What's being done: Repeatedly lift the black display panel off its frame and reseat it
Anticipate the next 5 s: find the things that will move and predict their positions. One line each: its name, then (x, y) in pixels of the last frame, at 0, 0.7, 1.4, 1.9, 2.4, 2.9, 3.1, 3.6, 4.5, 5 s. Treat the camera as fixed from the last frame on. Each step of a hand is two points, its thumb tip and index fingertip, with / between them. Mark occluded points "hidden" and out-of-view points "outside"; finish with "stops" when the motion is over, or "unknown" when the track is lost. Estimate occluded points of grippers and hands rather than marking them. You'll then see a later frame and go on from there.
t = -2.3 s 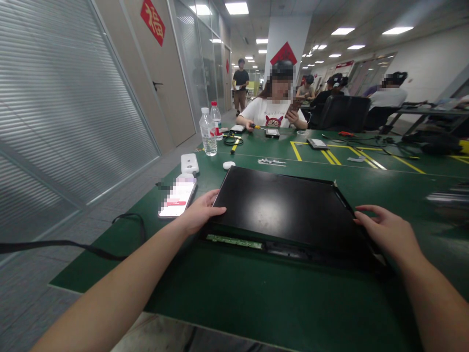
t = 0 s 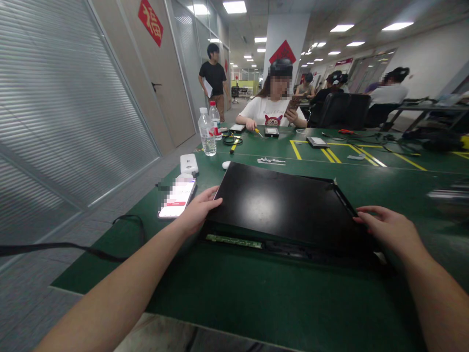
left hand: (227, 201)/(227, 188) (224, 207)/(222, 200) (224, 209)/(222, 200) (223, 210)/(221, 200) (226, 213)/(229, 200) (226, 232)/(234, 215) (226, 234)/(235, 216) (226, 232)/(235, 222) (224, 232)/(231, 228) (224, 232)/(231, 227)
right hand: (358, 213)/(357, 215) (359, 213)/(357, 213) (360, 213)/(357, 214) (359, 214)/(357, 214) (359, 214)/(356, 215) (358, 214)/(356, 216) (359, 214)/(357, 215) (358, 215)/(356, 216) (360, 216)/(357, 216) (349, 214)/(345, 210)

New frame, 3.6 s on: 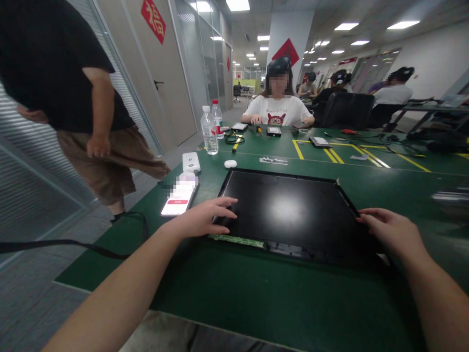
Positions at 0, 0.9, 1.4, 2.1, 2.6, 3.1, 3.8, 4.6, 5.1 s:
left hand: (228, 231)/(236, 221) (225, 231)/(232, 227) (226, 231)/(232, 226) (226, 230)/(234, 224) (221, 202)/(221, 193) (219, 204)/(221, 202) (222, 194)/(221, 187) (226, 195)/(224, 187) (222, 198)/(230, 189)
right hand: (361, 216)/(359, 217) (362, 217)/(359, 217) (351, 215)/(347, 211) (349, 222)/(340, 212) (361, 213)/(354, 212) (356, 218)/(351, 216) (354, 219)/(349, 218) (360, 224)/(350, 217) (359, 223)/(349, 217)

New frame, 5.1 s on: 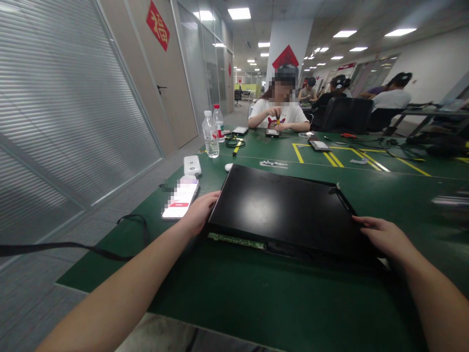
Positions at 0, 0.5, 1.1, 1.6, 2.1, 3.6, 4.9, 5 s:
black display panel: (283, 205) (284, 209) (286, 201) (295, 198) (308, 203) hidden (387, 200) (387, 200)
left hand: (223, 201)/(231, 192) (234, 205)/(230, 197) (233, 200)/(231, 190) (228, 196)/(227, 186) (232, 198)/(230, 195) (225, 213)/(232, 209) (215, 216)/(229, 205) (215, 216)/(230, 206)

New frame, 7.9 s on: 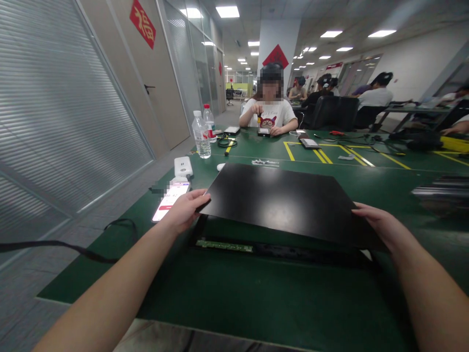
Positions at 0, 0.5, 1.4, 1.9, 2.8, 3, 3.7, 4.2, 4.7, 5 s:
black display panel: (282, 199) (270, 196) (273, 200) (273, 206) stops
left hand: (216, 198)/(214, 193) (208, 193)/(206, 188) (217, 203)/(210, 196) (221, 209)/(213, 202) (223, 209)/(218, 200) (223, 210)/(219, 199) (222, 209)/(217, 200) (222, 209)/(218, 199) (222, 208)/(219, 200) (219, 204)/(219, 197)
right hand: (350, 215)/(342, 202) (346, 208)/(344, 197) (344, 207)/(342, 199) (344, 208)/(342, 204) (337, 211)/(338, 209) (333, 214)/(334, 210) (333, 213)/(332, 209) (338, 212)/(338, 205) stops

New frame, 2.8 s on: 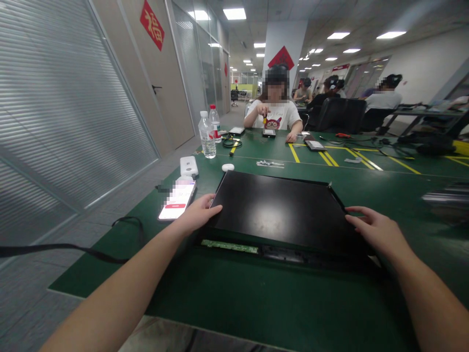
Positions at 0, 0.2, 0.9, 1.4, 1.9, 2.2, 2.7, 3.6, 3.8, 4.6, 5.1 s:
left hand: (229, 209)/(224, 200) (229, 210)/(225, 200) (228, 210)/(222, 200) (228, 209)/(224, 199) (227, 209)/(224, 200) (224, 204)/(224, 197) (222, 200)/(223, 194) (219, 209)/(219, 204) (220, 209)/(219, 204) (222, 212)/(219, 207) (222, 213)/(219, 206)

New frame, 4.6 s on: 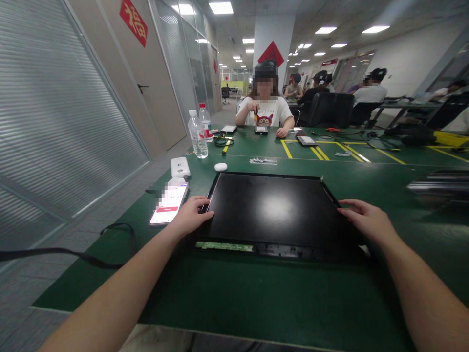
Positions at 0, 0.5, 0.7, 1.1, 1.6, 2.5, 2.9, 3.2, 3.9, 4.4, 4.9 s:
left hand: (216, 213)/(212, 207) (216, 213)/(212, 207) (214, 213)/(212, 206) (212, 212)/(212, 204) (210, 212)/(213, 199) (202, 207)/(207, 202) (201, 208)/(208, 201) (203, 206)/(212, 200) (213, 202)/(210, 192) (211, 200)/(206, 191) (216, 196)/(215, 191)

